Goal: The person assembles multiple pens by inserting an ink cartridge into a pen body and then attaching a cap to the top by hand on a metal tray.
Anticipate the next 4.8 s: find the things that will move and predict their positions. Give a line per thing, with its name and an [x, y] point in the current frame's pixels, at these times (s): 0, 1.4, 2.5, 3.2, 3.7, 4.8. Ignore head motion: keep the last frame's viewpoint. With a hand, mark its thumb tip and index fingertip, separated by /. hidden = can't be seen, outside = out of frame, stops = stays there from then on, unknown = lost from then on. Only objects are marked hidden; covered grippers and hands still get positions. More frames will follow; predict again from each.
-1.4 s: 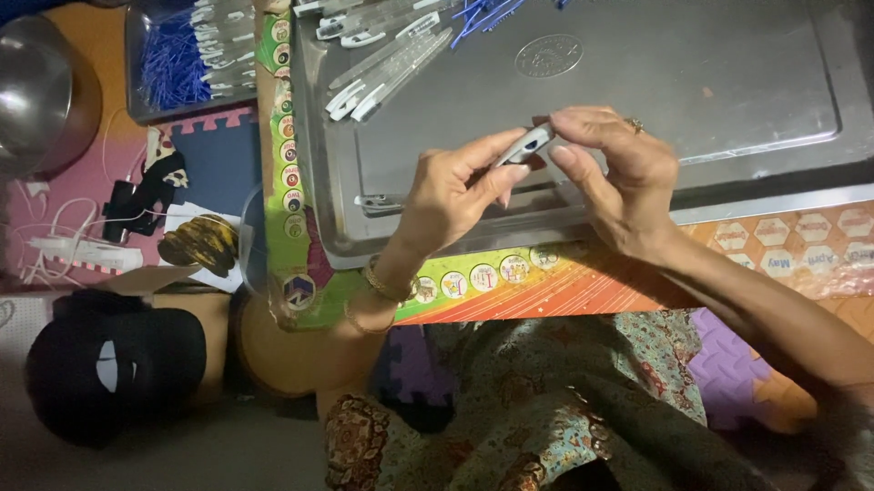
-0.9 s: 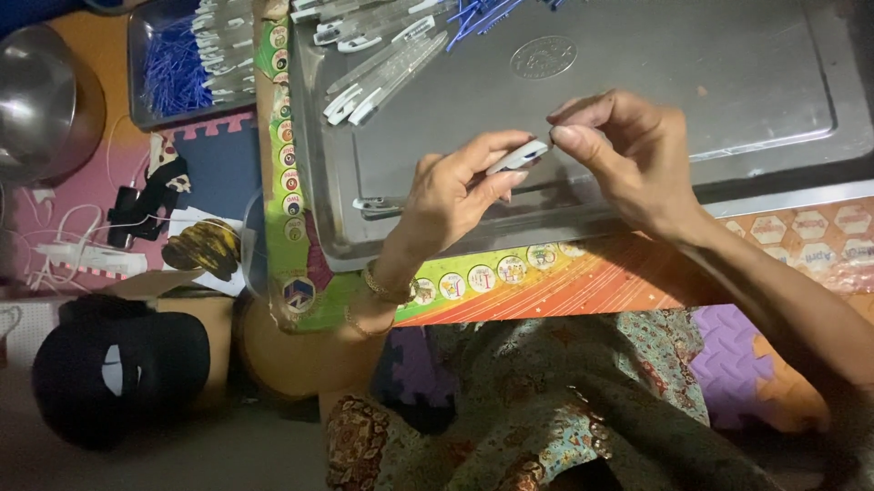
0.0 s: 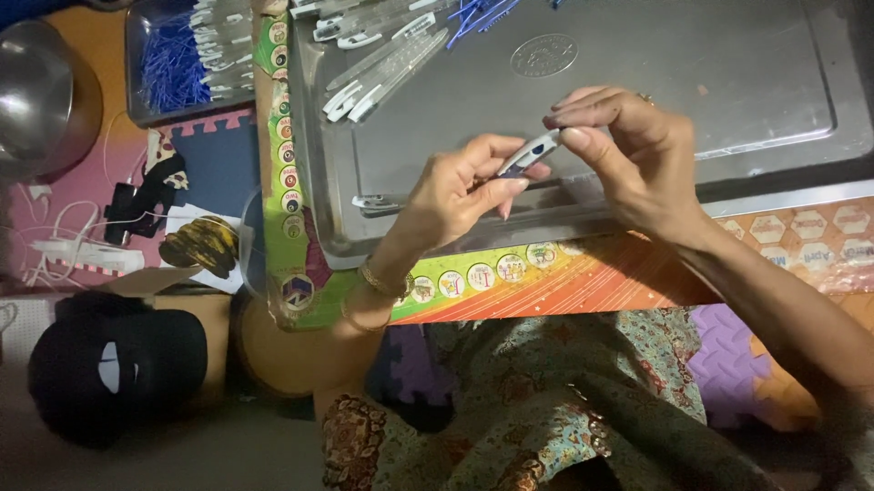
blue pen plunger cap: [554, 135] [575, 138] hidden [559, 142] hidden hidden
left hand: [519, 184]/[532, 153] [515, 186]/[539, 137] [511, 183]/[531, 141] [516, 183]/[542, 147] [512, 187]/[543, 169] [505, 166]/[532, 158]
right hand: [564, 136]/[557, 126] [610, 118]/[613, 114] [555, 164]/[554, 130] [567, 143]/[565, 131] [568, 145]/[571, 140] [543, 165]/[534, 120]

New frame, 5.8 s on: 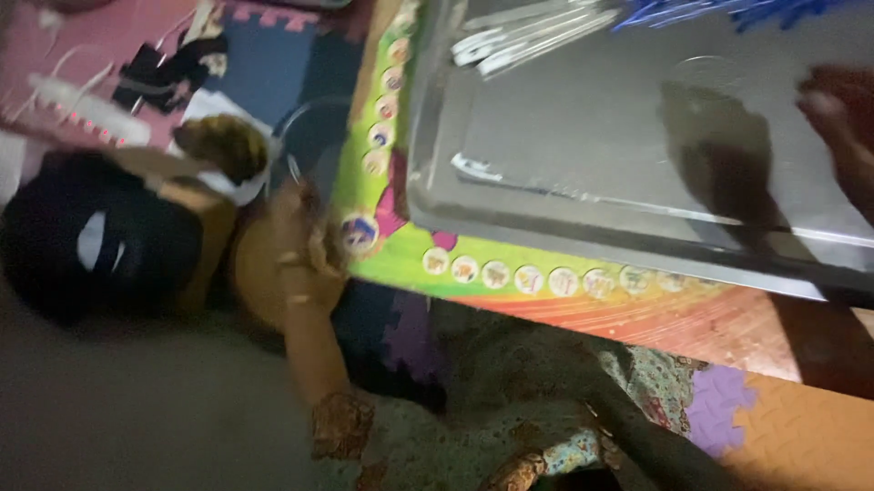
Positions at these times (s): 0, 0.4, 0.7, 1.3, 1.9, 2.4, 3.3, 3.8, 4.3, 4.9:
clear pen barrel with white clip: [546, 44] [546, 44] [546, 44] [546, 44] [546, 44] [546, 44] [553, 50] [564, 117] [636, 101] [664, 112]
blue ink refill: hidden hidden hidden hidden [676, 103] [691, 103] [776, 56] [807, 97] outside outside
left hand: [314, 204]/[318, 217] [271, 119]/[253, 111] [538, 41]/[552, 18] [566, 54]/[590, 48] [609, 91]/[622, 94] [599, 64]/[649, 75] [527, 79]/[549, 60] [536, 142]/[576, 126] [613, 118]/[625, 113] [631, 119]/[637, 119]

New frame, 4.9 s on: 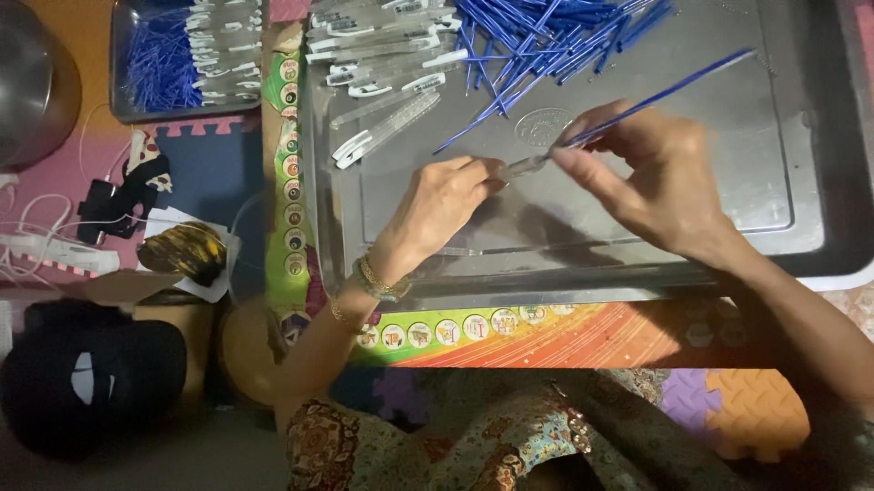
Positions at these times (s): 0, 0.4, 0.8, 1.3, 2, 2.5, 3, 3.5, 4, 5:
clear pen barrel with white clip: [508, 172] [505, 170] [509, 165] [510, 163] [512, 183] [505, 190] [505, 198] [511, 198] [496, 189] [478, 202]
blue ink refill: [653, 100] [662, 86] [597, 108] hidden hidden hidden hidden hidden hidden hidden
left hand: [490, 179]/[496, 176] [485, 175]/[480, 186] [502, 176]/[504, 166] [515, 177]/[520, 163] [518, 198]/[532, 155] [500, 203]/[527, 164] [515, 210]/[539, 166] [520, 208]/[547, 167] [502, 200]/[524, 159] [494, 220]/[509, 207]
right hand: [555, 155]/[561, 146] [561, 134]/[572, 132] [540, 179]/[539, 134] [670, 65]/[650, 21] [607, 159]/[606, 147] [604, 164]/[596, 149] [593, 181]/[589, 136] [588, 177]/[591, 154] [548, 201]/[539, 159] [529, 168]/[529, 165]

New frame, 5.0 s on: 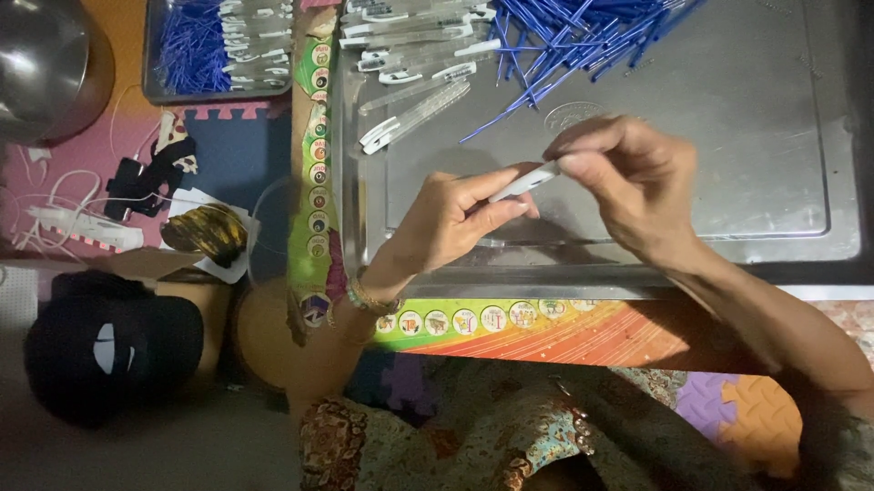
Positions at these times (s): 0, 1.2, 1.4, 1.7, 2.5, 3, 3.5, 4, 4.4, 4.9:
clear pen barrel with white clip: [508, 191] [510, 169] [512, 162] [511, 166] [516, 168] [509, 173] [507, 175] [504, 182] [509, 187] [493, 185]
blue pen plunger cap: hidden hidden [580, 123] [570, 129] [575, 136] [605, 117] [594, 125] [576, 147] [564, 163] [541, 156]
left hand: [524, 209]/[540, 197] [531, 181]/[528, 152] [531, 179]/[532, 148] [529, 181]/[530, 153] [532, 186]/[537, 154] [527, 189]/[543, 139] [523, 190]/[541, 143] [518, 194]/[538, 149] [517, 199]/[539, 155] [506, 193]/[522, 158]
right hand: [564, 158]/[564, 155] [581, 143]/[586, 132] [581, 140]/[589, 108] [575, 140]/[572, 127] [590, 135]/[586, 128] [658, 79]/[651, 69] [646, 87]/[646, 101] [601, 127]/[611, 122] [581, 148]/[591, 144] [547, 176]/[541, 154]

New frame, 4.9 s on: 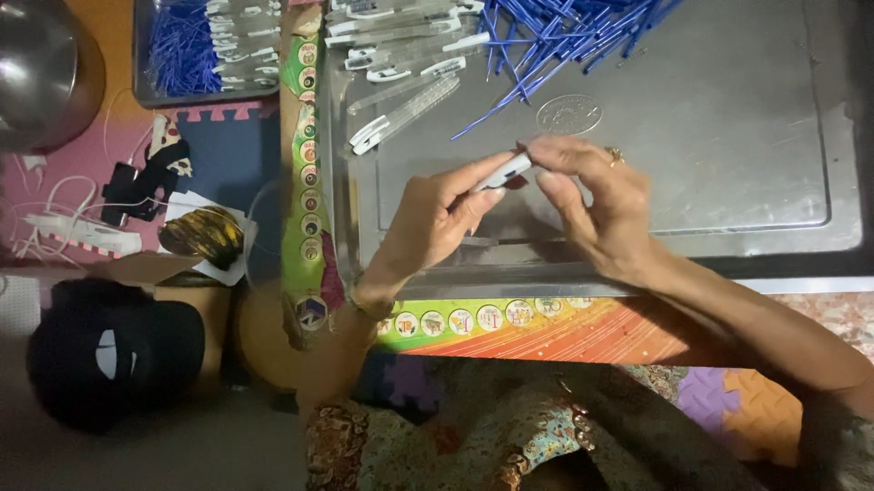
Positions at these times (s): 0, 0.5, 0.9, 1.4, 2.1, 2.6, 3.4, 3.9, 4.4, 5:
clear pen barrel with white clip: [483, 185] [466, 181] [468, 175] [480, 188] [476, 190] [424, 198] hidden hidden hidden hidden
blue pen plunger cap: [531, 155] [510, 149] [507, 139] [530, 147] [486, 161] [457, 171] hidden hidden hidden hidden
blue ink refill: hidden hidden hidden hidden hidden hidden hidden hidden [799, 20] [840, 60]
blue ink refill: [500, 106] [500, 106] [500, 106] [500, 106] [500, 106] [500, 106] [493, 113] [554, 169] stops
left hand: [497, 193]/[512, 156] [474, 191]/[488, 162] [471, 179]/[494, 178] [498, 198]/[517, 199] [499, 198]/[516, 196] [417, 199]/[440, 199] [249, 220]/[244, 220] [552, 37]/[573, 12] [611, 86]/[599, 88] [664, 112]/[680, 95]
right hand: [538, 174]/[532, 152] [526, 167]/[513, 148] [531, 157]/[513, 133] [536, 152]/[535, 128] [535, 157]/[533, 145] [482, 190]/[472, 147] [515, 74]/[527, 47] [696, 109]/[690, 113] [761, 88]/[773, 93] [762, 78]/[780, 68]

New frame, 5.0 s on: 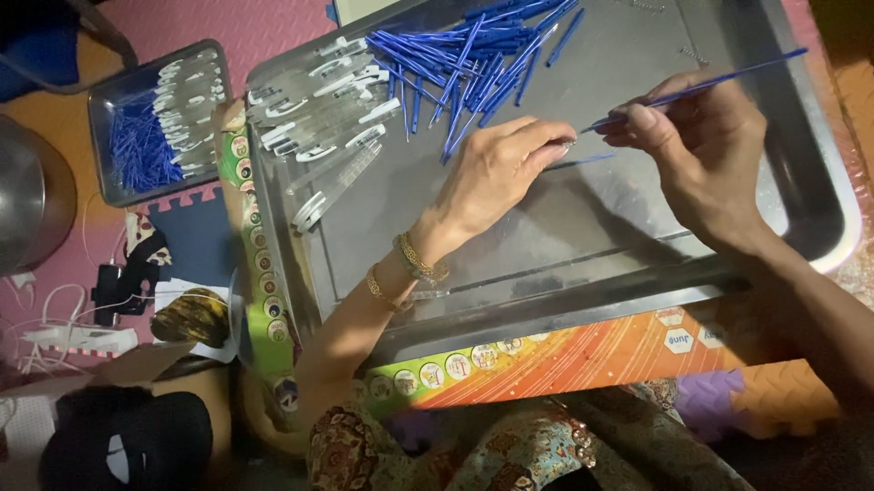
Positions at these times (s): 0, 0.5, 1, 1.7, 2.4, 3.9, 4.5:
clear pen barrel with white clip: [339, 185] [339, 185] [339, 185] [387, 200] [463, 177] [475, 184] [472, 212]
blue ink refill: [694, 89] [700, 107] [645, 140] [626, 171] [587, 240] hidden hidden
blue pen plunger cap: hidden hidden hidden hidden hidden [523, 195] [572, 178]
left hand: [562, 151]/[571, 135] [554, 166]/[564, 148] [560, 186]/[556, 158] [377, 192]/[377, 156] [466, 173]/[478, 145] [500, 206]/[499, 196] [491, 222]/[503, 183]
right hand: [631, 115]/[647, 101] [632, 132]/[649, 117] [583, 169]/[581, 164] [567, 200]/[569, 192] [537, 239]/[536, 232] [522, 217]/[521, 182] [588, 179]/[578, 163]

